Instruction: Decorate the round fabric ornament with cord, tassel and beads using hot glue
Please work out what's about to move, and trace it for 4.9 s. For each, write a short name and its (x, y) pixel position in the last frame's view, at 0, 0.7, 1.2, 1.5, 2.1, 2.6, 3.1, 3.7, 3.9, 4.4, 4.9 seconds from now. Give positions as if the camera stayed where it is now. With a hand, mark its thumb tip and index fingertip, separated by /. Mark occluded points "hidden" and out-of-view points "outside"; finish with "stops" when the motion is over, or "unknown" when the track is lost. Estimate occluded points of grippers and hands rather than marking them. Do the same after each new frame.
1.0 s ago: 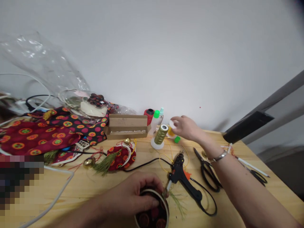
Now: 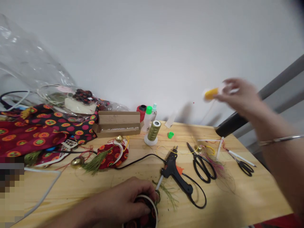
round fabric ornament in hoop: (142, 214) (143, 212) (141, 211) (141, 200) (141, 180) (137, 167) (137, 166) (136, 164) stops
black hot glue gun: (172, 167) (172, 167) (172, 167) (172, 167) (172, 167) (170, 168) (212, 148) (173, 154) (171, 158) (168, 159) (166, 160)
spool of yellow cord: (213, 94) (183, 126) stops
small green cap: (171, 135) (171, 135) (171, 135) (171, 135) (191, 143) stops
left hand: (145, 212)/(156, 207) (145, 213)/(156, 208) (143, 210)/(156, 204) (148, 190)/(151, 184) (146, 167)/(144, 161) (140, 157)/(138, 152) stops
right hand: (207, 102)/(213, 92) (166, 148)/(170, 150) unknown

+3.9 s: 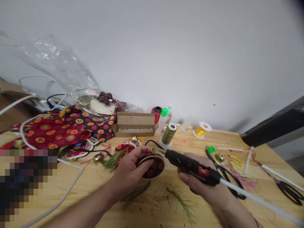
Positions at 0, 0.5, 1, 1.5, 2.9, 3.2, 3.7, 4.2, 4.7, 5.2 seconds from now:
black hot glue gun: (192, 167) (188, 168) (186, 169) (187, 169) (187, 170) (188, 170) (188, 170) (188, 169) (188, 171) (188, 172)
right hand: (179, 172)/(182, 176) (176, 176)/(187, 181) (176, 175)/(187, 180) (177, 175)/(188, 180) (178, 175)/(191, 181) (178, 174)/(191, 181) (178, 175)/(191, 181) (178, 174)/(191, 180) (178, 177)/(191, 182) (178, 179)/(190, 184)

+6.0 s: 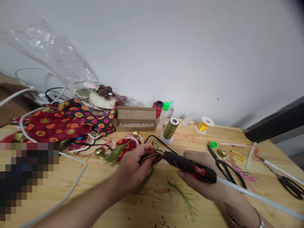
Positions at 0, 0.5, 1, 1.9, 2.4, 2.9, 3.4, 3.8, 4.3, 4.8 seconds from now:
black hot glue gun: (189, 167) (189, 167) (189, 167) (189, 167) (190, 168) (189, 168) (190, 169) (196, 160) (192, 159) (191, 161)
left hand: (154, 156)/(157, 153) (154, 155)/(158, 143) (153, 157)/(162, 147) (153, 156)/(161, 151) (153, 156)/(160, 149) (154, 156)/(160, 149) (154, 155)/(160, 149) (154, 155)/(160, 147) stops
right hand: (179, 172)/(191, 176) (179, 173)/(191, 177) (180, 173)/(192, 177) (180, 171)/(192, 177) (180, 171)/(192, 178) (179, 173)/(191, 178) (180, 176)/(191, 181) (184, 165)/(193, 172) (181, 165)/(196, 172) (180, 168)/(193, 174)

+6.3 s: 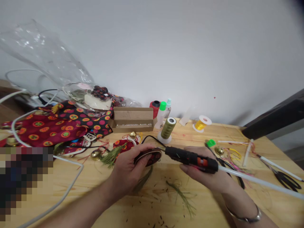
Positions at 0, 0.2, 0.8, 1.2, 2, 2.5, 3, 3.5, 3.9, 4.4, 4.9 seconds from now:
black hot glue gun: (191, 159) (194, 161) (190, 162) (189, 159) (188, 157) (186, 157) (185, 157) (187, 155) (192, 152) (192, 153) (190, 154)
left hand: (150, 155)/(156, 149) (151, 155)/(156, 149) (151, 159)/(158, 151) (152, 159)/(158, 152) (151, 160)/(157, 150) (150, 159)/(154, 150) (152, 159)/(159, 152) (151, 159)/(157, 152) (150, 158)/(157, 151) (150, 158)/(150, 144) (150, 158)/(152, 149)
right hand: (181, 166)/(193, 171) (183, 169)/(196, 174) (180, 171)/(192, 174) (179, 167)/(186, 172) (179, 167)/(187, 173) (179, 166)/(182, 173) (177, 166)/(181, 173) (180, 165)/(183, 173) (187, 162)/(188, 171) (185, 161)/(185, 167) (183, 163)/(185, 170)

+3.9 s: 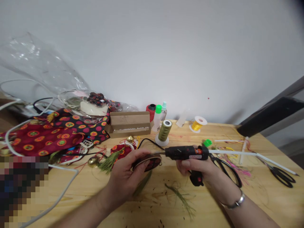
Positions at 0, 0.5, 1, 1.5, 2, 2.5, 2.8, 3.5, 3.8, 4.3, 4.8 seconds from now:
black hot glue gun: (188, 153) (187, 154) (185, 155) (187, 155) (186, 156) (184, 156) (186, 155) (184, 159) (184, 157) (186, 154) (184, 154)
left hand: (147, 162)/(153, 154) (147, 161)/(147, 148) (147, 162)/(149, 153) (148, 162)/(151, 155) (149, 164)/(153, 157) (149, 164)/(153, 156) (149, 164)/(154, 157) (148, 165)/(153, 156) (148, 165)/(153, 157) (149, 164)/(154, 158) (150, 166)/(155, 160)
right hand: (183, 163)/(185, 172) (181, 162)/(182, 169) (179, 165)/(182, 172) (181, 165)/(183, 170) (180, 167)/(181, 173) (178, 166)/(181, 173) (182, 166)/(183, 172) (177, 171)/(179, 173) (177, 168)/(180, 174) (185, 164)/(186, 173) (182, 164)/(184, 173)

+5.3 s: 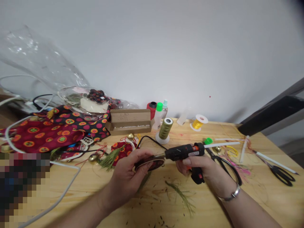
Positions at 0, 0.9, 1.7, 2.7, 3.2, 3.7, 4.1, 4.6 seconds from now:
black hot glue gun: (186, 153) (187, 154) (201, 148) (190, 157) (185, 143) (187, 141) stops
left hand: (151, 164)/(157, 158) (150, 163)/(155, 156) (147, 155)/(143, 144) (147, 154)/(142, 144) (147, 154)/(142, 144) (151, 160)/(147, 148) (149, 155)/(144, 142) (154, 156)/(146, 145)
right hand: (184, 162)/(186, 170) (186, 164)/(188, 172) (198, 151)/(201, 152) (202, 161)/(194, 155) (193, 146)/(185, 141) (165, 145)/(162, 151) (166, 145)/(160, 149) (158, 159)/(159, 160)

